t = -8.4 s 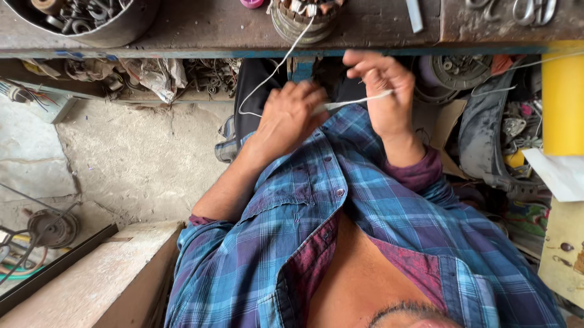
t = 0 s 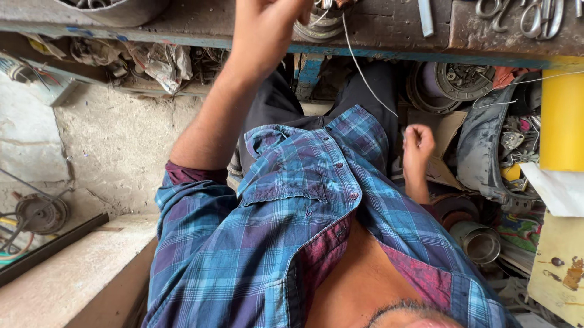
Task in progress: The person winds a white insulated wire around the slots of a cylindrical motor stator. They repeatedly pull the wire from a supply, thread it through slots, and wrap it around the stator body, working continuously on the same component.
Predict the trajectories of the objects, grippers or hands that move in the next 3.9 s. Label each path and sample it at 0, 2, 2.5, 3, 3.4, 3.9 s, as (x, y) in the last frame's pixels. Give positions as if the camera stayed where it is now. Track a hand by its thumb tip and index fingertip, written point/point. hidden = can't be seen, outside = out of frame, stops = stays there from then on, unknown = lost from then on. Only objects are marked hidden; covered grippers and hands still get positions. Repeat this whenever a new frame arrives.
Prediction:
white insulated wire: (363, 77) hidden (442, 113) (370, 103) (340, 73) (249, 87)
left hand: outside/(307, 13) (353, 13)/(347, 0) (365, 69)/(336, 66) (302, 16)/outside (386, 120)/(395, 84) (116, 44)/(105, 38)

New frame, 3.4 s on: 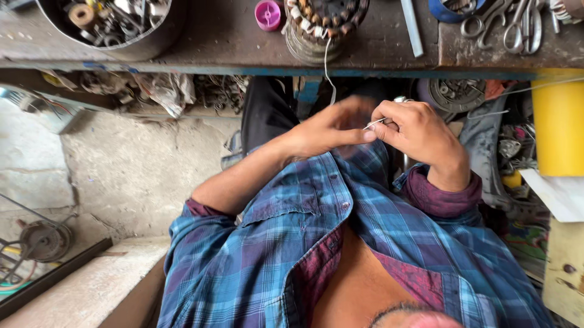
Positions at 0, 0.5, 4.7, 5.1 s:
white insulated wire: (332, 91) (249, 108) hidden hidden
left hand: (377, 133)/(383, 99) (128, 79)/(119, 74) (269, 58)/(233, 17) (265, 54)/(230, 15)
right hand: (374, 131)/(378, 121) (438, 125)/(436, 130) unknown

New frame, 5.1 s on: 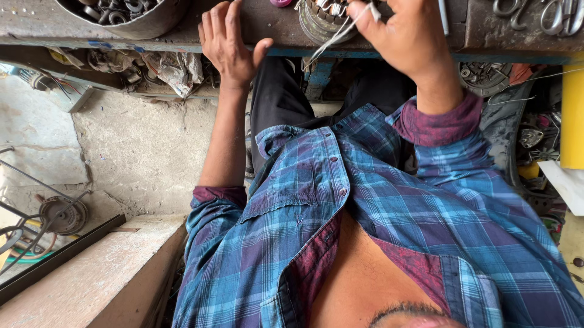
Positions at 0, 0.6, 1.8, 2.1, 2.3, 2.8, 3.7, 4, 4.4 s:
white insulated wire: hidden (322, 46) (381, 79) (406, 100) (401, 111) (378, 109) (400, 89) (394, 82) (385, 88)
thin copper wire needle: hidden hidden (435, 137) (468, 173) hidden hidden hidden hidden hidden
left hand: (274, 39)/outside (343, 42)/(330, 23) unknown

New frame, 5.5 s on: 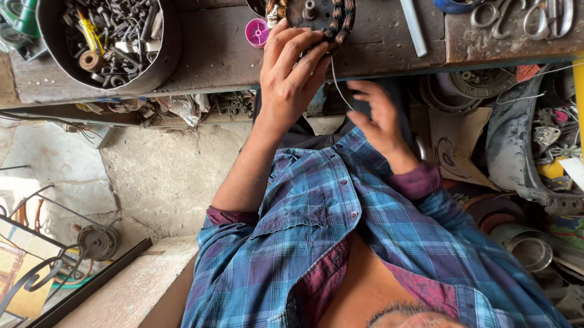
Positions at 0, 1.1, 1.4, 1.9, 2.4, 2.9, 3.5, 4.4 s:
white insulated wire: (339, 91) (337, 95) (329, 97) (333, 99) (318, 124) (323, 97) (330, 90) (295, 100)
left hand: (325, 57)/(325, 40) (320, 65)/(321, 50) (342, 176)/(334, 167) (344, 133)/(331, 137) (289, 103)/(284, 98) (327, 123)/(313, 124) (369, 131)/(368, 90) (353, 126)/(357, 113)
right hand: (350, 113)/(354, 85) (353, 137)/(343, 128) (345, 135)/(336, 130) (345, 138)/(340, 129) (358, 138)/(353, 133) (360, 139)/(357, 135) (360, 130)/(356, 126) (353, 133)/(352, 130)

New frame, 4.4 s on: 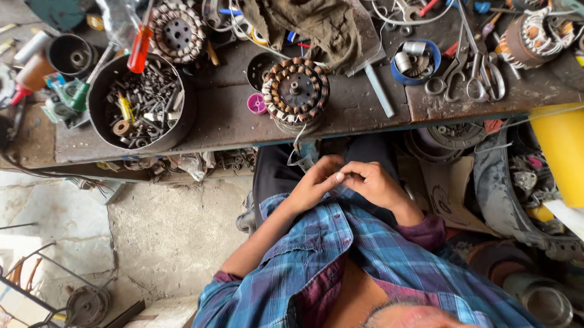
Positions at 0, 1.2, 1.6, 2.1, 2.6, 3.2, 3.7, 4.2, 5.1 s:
white insulated wire: (292, 157) (295, 171) (301, 159) (283, 166) (319, 176) (329, 183) (325, 170) (300, 166) (294, 163)
thin copper wire needle: hidden (334, 184) (330, 174) hidden hidden (324, 153) (325, 134) (331, 101) hidden
left hand: (341, 176)/(344, 164) (326, 187)/(327, 191) (292, 172)/(307, 173) (328, 184)/(326, 189) (291, 168)/(285, 155) (319, 159)/(314, 161) (305, 150)/(302, 149) (259, 121)/(256, 127) (263, 118)/(257, 124)
right hand: (344, 181)/(343, 179) (346, 188)/(344, 181) (355, 173)/(356, 169) (326, 189)/(326, 184) (363, 153)/(357, 153) (337, 152)/(333, 148) (336, 124)/(335, 123) (315, 102)/(317, 103) (308, 103)/(315, 109)

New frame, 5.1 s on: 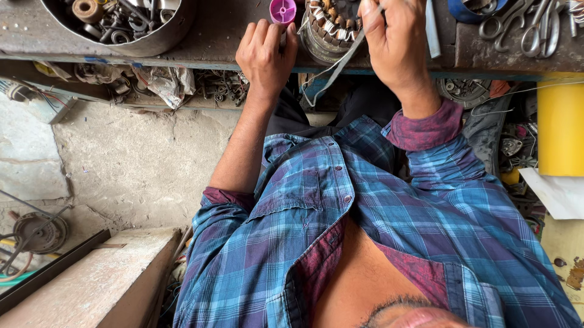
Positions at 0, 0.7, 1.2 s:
white insulated wire: (324, 87) (318, 80) (313, 75)

